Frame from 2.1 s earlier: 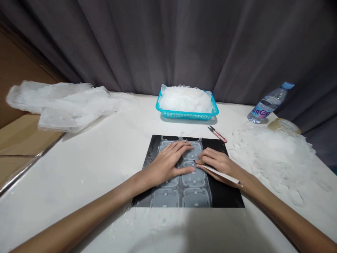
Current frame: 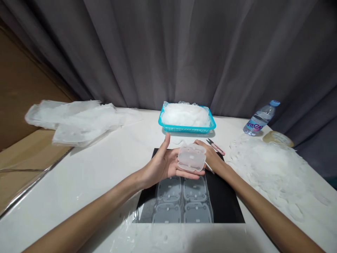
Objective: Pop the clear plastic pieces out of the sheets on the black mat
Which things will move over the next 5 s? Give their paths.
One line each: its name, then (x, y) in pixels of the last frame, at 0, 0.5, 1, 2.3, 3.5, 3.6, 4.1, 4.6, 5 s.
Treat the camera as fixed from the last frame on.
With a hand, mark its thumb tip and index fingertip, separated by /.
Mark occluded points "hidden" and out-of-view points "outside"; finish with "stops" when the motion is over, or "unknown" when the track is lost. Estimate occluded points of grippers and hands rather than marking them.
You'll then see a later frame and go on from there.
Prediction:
white craft knife: (207, 167) (207, 165) (230, 148) (225, 169) hidden hidden hidden hidden (207, 175)
clear plastic piece: (191, 158) (191, 159) (184, 166) (184, 171) (182, 156) (181, 156) (181, 159) (186, 158) (189, 164)
left hand: (170, 132)/(204, 153) (177, 137)/(202, 157) (195, 159)/(193, 161) (196, 163)/(187, 172) (178, 165)/(190, 160) (178, 167)/(189, 163) (178, 173)/(190, 166) (189, 167)/(194, 148) (189, 161)/(191, 160)
right hand: (194, 152)/(191, 155) (194, 152)/(189, 152) (203, 150)/(201, 154) (197, 163)/(199, 168) (195, 153)/(192, 158) (195, 155)/(191, 160) (195, 158)/(192, 164) (196, 156)/(197, 162) (203, 157)/(193, 155)

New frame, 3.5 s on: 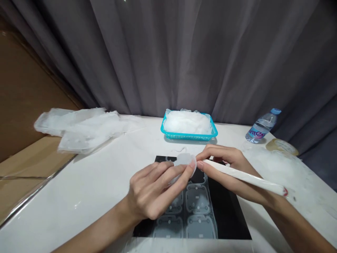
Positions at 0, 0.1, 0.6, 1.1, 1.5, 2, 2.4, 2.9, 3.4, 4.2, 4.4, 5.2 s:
white craft knife: hidden (242, 176) (236, 174) (239, 172) (211, 187) (204, 196) stops
pink thread snips: (220, 156) (220, 156) (220, 156) (220, 156) (220, 156) (215, 149) (211, 147) (215, 158) (207, 166) (204, 167) stops
clear plastic piece: (185, 165) (184, 165) (185, 168) (190, 168) (193, 173) (197, 175) (195, 181) (192, 177) (196, 179) stops
left hand: (182, 174)/(194, 170) (182, 176)/(194, 172) (182, 183)/(194, 176) (193, 176)/(198, 157) (193, 171)/(195, 169) (194, 171)/(197, 171) (195, 168)/(196, 174) (193, 169)/(197, 168) (187, 175)/(196, 176) (188, 178)/(198, 177) stops
right hand: (199, 163)/(196, 168) (199, 165)/(195, 170) (199, 168)/(196, 174) (200, 166)/(201, 171) (206, 166)/(197, 163) (219, 152)/(218, 152) (215, 145)/(215, 153) (214, 163)/(197, 156) (210, 168)/(194, 164) (208, 170)/(191, 164) stops

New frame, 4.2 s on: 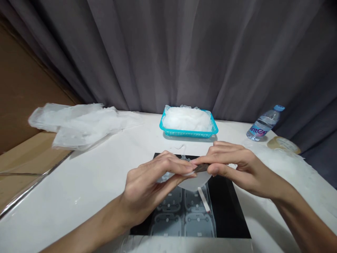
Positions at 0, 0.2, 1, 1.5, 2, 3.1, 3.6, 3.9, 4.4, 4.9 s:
clear plastic piece: (194, 180) (194, 181) (194, 179) (193, 178) (192, 174) (194, 166) (191, 159) (192, 158) (190, 156) (188, 101)
left hand: (187, 178)/(197, 177) (187, 177)/(198, 176) (186, 179)/(196, 175) (186, 175)/(193, 176) (188, 171)/(185, 165) (198, 171)/(188, 151) (192, 158)/(188, 149) (193, 158)/(193, 153) (189, 155)/(188, 149) (190, 101)/(186, 97)
right hand: (207, 170)/(190, 163) (207, 170)/(189, 163) (207, 169)/(190, 164) (205, 166)/(188, 162) (203, 149)/(201, 149) (203, 148)/(200, 146) stops

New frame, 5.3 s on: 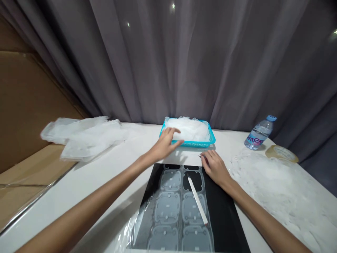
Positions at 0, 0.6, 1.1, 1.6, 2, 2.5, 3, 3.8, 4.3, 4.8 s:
white craft knife: (197, 200) (200, 202) (180, 193) (191, 194) (189, 198) (187, 205) (186, 205) (202, 165) (189, 176) (195, 181)
clear plastic piece: (171, 181) (171, 181) (171, 181) (171, 181) (171, 181) (171, 181) (171, 181) (190, 156) (171, 178) (166, 173)
clear molded plastic sheet: (181, 208) (181, 208) (181, 208) (181, 208) (181, 208) (181, 208) (181, 208) (184, 212) (180, 217) (180, 218)
left hand: (183, 141)/(181, 135) (173, 202)/(172, 177) (174, 203)/(174, 174) (174, 203)/(174, 177) (174, 204)/(174, 178) (174, 204)/(175, 179) (174, 204)/(175, 179) (174, 200)/(170, 171) (175, 192)/(173, 166) (168, 179)/(169, 172)
right hand: (203, 157)/(199, 159) (197, 193)/(180, 179) (189, 184)/(179, 183) (185, 183)/(173, 185) (178, 196)/(178, 195) (176, 200)/(177, 202) (176, 198)/(180, 204) (196, 151)/(193, 154) (174, 178)/(171, 180) (182, 175)/(178, 174)

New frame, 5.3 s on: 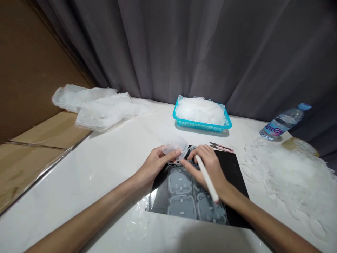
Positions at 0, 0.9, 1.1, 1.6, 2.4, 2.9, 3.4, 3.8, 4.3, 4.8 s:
white craft knife: (206, 178) (206, 174) (214, 169) (211, 166) (210, 169) (210, 173) (213, 177) (213, 187) (212, 158) (224, 152)
clear plastic piece: (175, 148) (176, 152) (176, 153) (175, 155) (175, 158) (146, 141) (172, 164) (174, 169) (170, 151) (178, 85)
left hand: (182, 150)/(180, 155) (185, 155)/(177, 160) (182, 156)/(179, 158) (186, 156)/(179, 157) (184, 156)/(177, 160) (162, 138)/(159, 143) (177, 157)/(179, 160) (180, 160)/(181, 164) (172, 149)/(172, 137) (183, 76)/(181, 73)
right hand: (185, 159)/(191, 161) (197, 153)/(197, 160) (202, 149)/(202, 156) (193, 153)/(189, 152) (185, 160)/(187, 165) (186, 162)/(187, 167) (185, 167)/(185, 164) (187, 168)/(187, 169) (205, 140)/(203, 141) (218, 141)/(219, 143)

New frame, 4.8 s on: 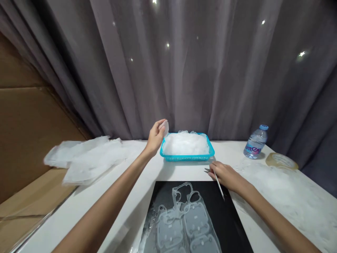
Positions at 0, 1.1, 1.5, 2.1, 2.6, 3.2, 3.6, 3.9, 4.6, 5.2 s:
white craft knife: (218, 183) (232, 208) (223, 214) (232, 216) (227, 212) (220, 205) (237, 208) (234, 216) (230, 216) (228, 225)
clear molded plastic sheet: (184, 228) (186, 234) (183, 230) (185, 227) (187, 222) (188, 220) (189, 217) (187, 218) stops
left hand: (167, 123)/(166, 119) (188, 223)/(179, 212) (183, 189)/(176, 195) (185, 176)/(184, 174) (187, 185)/(186, 183) (188, 185)/(186, 181) (204, 226)/(203, 196) (203, 234)/(203, 198) (202, 227)/(204, 199) (201, 228)/(204, 201)
right hand: (210, 171)/(212, 174) (210, 182)/(213, 188) (200, 201)/(199, 195) (208, 203)/(213, 208) (204, 191)/(212, 198) (207, 184)/(207, 189) (213, 187)/(204, 180) (210, 210)/(209, 206) (207, 219)/(209, 219) (207, 222)/(205, 223)

